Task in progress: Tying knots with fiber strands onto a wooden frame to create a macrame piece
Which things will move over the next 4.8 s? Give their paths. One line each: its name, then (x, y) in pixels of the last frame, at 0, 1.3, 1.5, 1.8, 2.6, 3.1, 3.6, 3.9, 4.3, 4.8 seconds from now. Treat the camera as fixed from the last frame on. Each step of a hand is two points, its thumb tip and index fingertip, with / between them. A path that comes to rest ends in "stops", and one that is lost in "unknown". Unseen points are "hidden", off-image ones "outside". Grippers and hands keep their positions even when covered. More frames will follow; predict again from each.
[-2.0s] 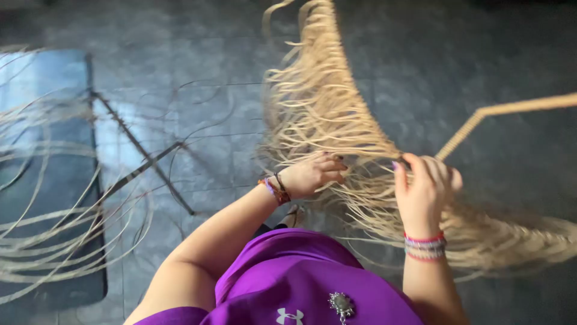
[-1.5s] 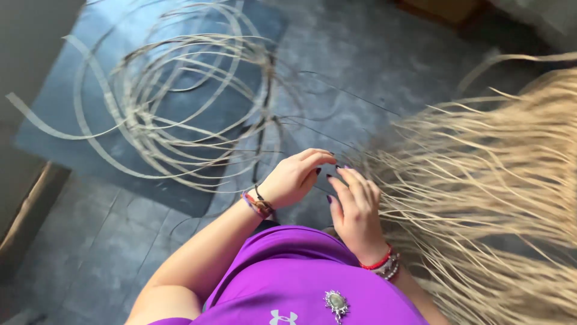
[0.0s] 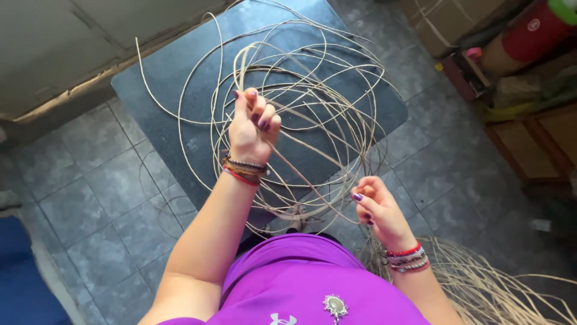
tan fiber strand: (288, 164) (273, 175) (300, 166) (290, 165) (312, 232) (315, 215) (299, 197) (339, 283) outside outside
left hand: (236, 90)/(253, 96) (204, 97)/(220, 108) (271, 136)/(281, 148) (255, 125)/(267, 135) (269, 134)/(295, 138) (254, 140)/(267, 157) (326, 242)/(326, 254) (337, 223)/(336, 245) (396, 311)/outside outside
right hand: (357, 196)/(359, 186) (324, 226)/(321, 232) (294, 206)/(291, 188) (314, 216)/(317, 178) (329, 201)/(317, 210) (360, 251)/(345, 256) (354, 300)/(339, 292) outside outside outside

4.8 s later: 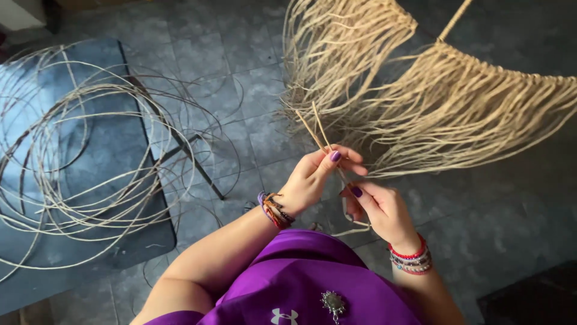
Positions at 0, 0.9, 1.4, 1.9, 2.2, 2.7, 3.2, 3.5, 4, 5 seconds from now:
tan fiber strand: (345, 185) (426, 194) (405, 158) (372, 127) (366, 109) (395, 77) (393, 70) (385, 70) (436, 0) (419, 48)
left hand: (342, 153)/(364, 159) (369, 185)/(372, 178) (393, 182)/(398, 165) (363, 136)/(384, 100) (324, 97)/(322, 97) (365, 73)/(373, 72) (365, 44)/(365, 44) (363, 54)/(365, 52) (402, 75)/(408, 70) (420, 65)/(416, 65)
right hand: (354, 188)/(345, 207) (468, 213)/(457, 210) (404, 175)/(400, 174) (379, 136)/(376, 135) (410, 127)/(403, 125) (426, 96)/(416, 90) (432, 94)/(426, 104) (423, 100)/(420, 95) (447, 8)/(444, 1) (422, 68)/(403, 84)

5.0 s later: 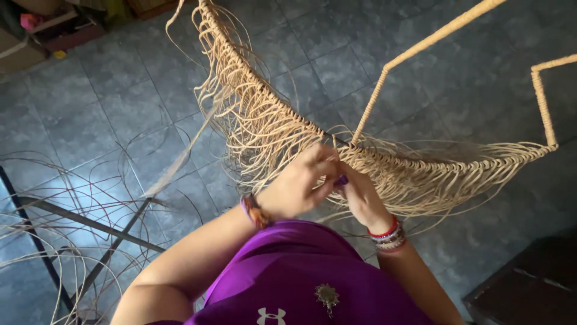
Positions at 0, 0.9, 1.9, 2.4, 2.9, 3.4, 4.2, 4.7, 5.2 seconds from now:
tan fiber strand: (335, 153) (334, 154) (336, 140) (334, 142) (341, 159) (338, 159) (310, 165) (313, 166) (291, 171)
curved macrame frame with fiber fringe: (347, 152) (347, 152) (347, 152) (347, 152) (347, 152) (347, 152) (347, 152) (347, 152) (332, 161)
left hand: (336, 184)/(333, 181) (308, 146)/(323, 121) (276, 134)/(261, 122) (266, 116)/(267, 120) (328, 146)/(331, 131) (322, 161)/(333, 140) (298, 68)/(298, 95) (315, 136)/(306, 167) (290, 185)/(278, 206)
right hand: (343, 173)/(329, 184) (344, 161)/(336, 156) (340, 156)/(332, 152) (340, 160)/(332, 158) (341, 163)/(331, 159) (340, 163)/(328, 158) (332, 176)/(319, 179) (319, 189)/(311, 173) (323, 152)/(332, 153)

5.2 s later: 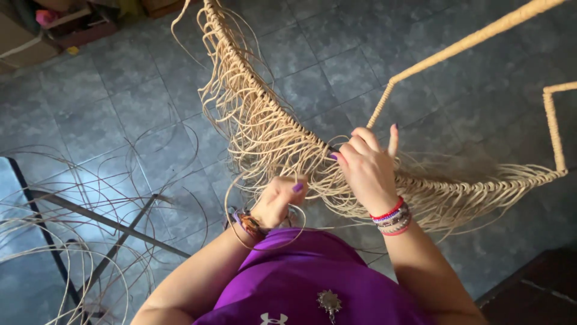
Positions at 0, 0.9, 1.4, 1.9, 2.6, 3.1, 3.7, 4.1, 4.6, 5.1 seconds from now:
tan fiber strand: (302, 172) (312, 152) hidden hidden hidden hidden hidden hidden hidden hidden
curved macrame frame with fiber fringe: (343, 162) (341, 147) (348, 152) (345, 154) (333, 146) (336, 148) (337, 148) (331, 142) (287, 139) outside
left hand: (301, 185)/(288, 207) (294, 173)/(317, 176) (332, 125)/(316, 127) (323, 138)/(311, 130) (299, 132)/(287, 118) (322, 147)/(313, 143) (341, 156)/(333, 151) (319, 149)/(308, 91) (255, 153)/(258, 145) (227, 175)/(222, 159)
right hand: (334, 154)/(343, 155) (348, 145)/(355, 146) (357, 155)/(364, 153) (351, 158)/(358, 157) (355, 160)/(361, 160) (352, 160)/(357, 160) (349, 156)/(356, 158) (348, 158)/(353, 156) (319, 135)/(322, 118) (261, 193)/(247, 173)

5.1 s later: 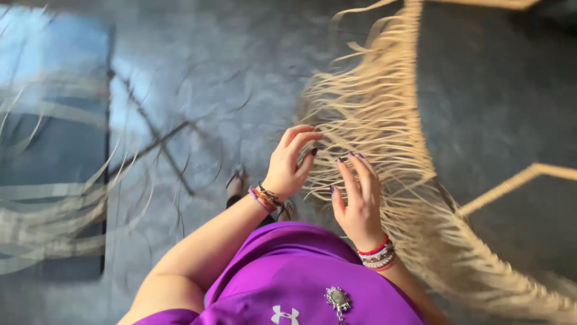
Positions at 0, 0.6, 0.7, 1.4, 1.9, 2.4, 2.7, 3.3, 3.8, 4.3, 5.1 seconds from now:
tan fiber strand: hidden hidden hidden (32, 186) outside outside outside (91, 185) (172, 223) (242, 299) outside
left hand: (314, 152)/(321, 137) (134, 229)/(127, 217) (105, 230)/(94, 216) (11, 244)/(1, 234) outside outside (47, 170)/(38, 141) (9, 149)/(37, 158) (158, 226)/(173, 251) (266, 249)/(289, 255) (317, 294)/(333, 304)
right hand: (336, 185)/(338, 162) (164, 234)/(138, 217) (135, 233)/(111, 216) (56, 197)/(37, 190) outside outside (27, 139)/(34, 158) (127, 198)/(132, 194) (202, 261)/(188, 240) (257, 305)/(252, 297) outside

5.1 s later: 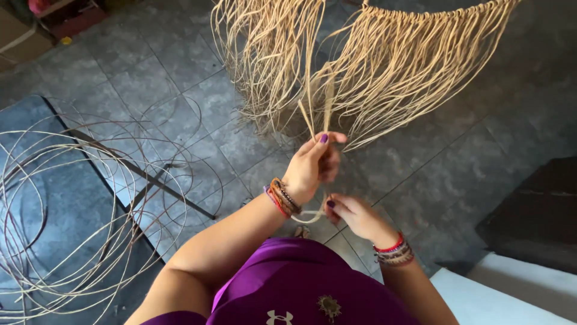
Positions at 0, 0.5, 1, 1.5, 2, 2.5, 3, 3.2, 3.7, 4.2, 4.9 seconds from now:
tan fiber strand: (320, 203) (340, 186) (311, 159) (346, 115) (340, 105) (343, 114) (343, 105) (326, 104) (349, 117) (325, 99) (337, 87)
left hand: (326, 137)/(343, 137) (314, 172)/(325, 173) (304, 116)/(321, 116) (341, 104)/(350, 90) (301, 99)/(300, 96) (337, 125)/(334, 122) (286, 81)/(297, 77) (246, 68)/(257, 69) (328, 94)/(336, 82) (374, 93)/(375, 85) (365, 136)/(358, 138)
right hand: (327, 206)/(323, 212) (362, 124)/(349, 133) (318, 161)/(311, 169) (353, 111)/(341, 113) (380, 91)/(383, 90) (362, 84)/(357, 97) (380, 105)/(377, 109) (393, 133)/(394, 137) (368, 112)/(362, 112) (378, 104)/(366, 108) (370, 95)/(364, 105)

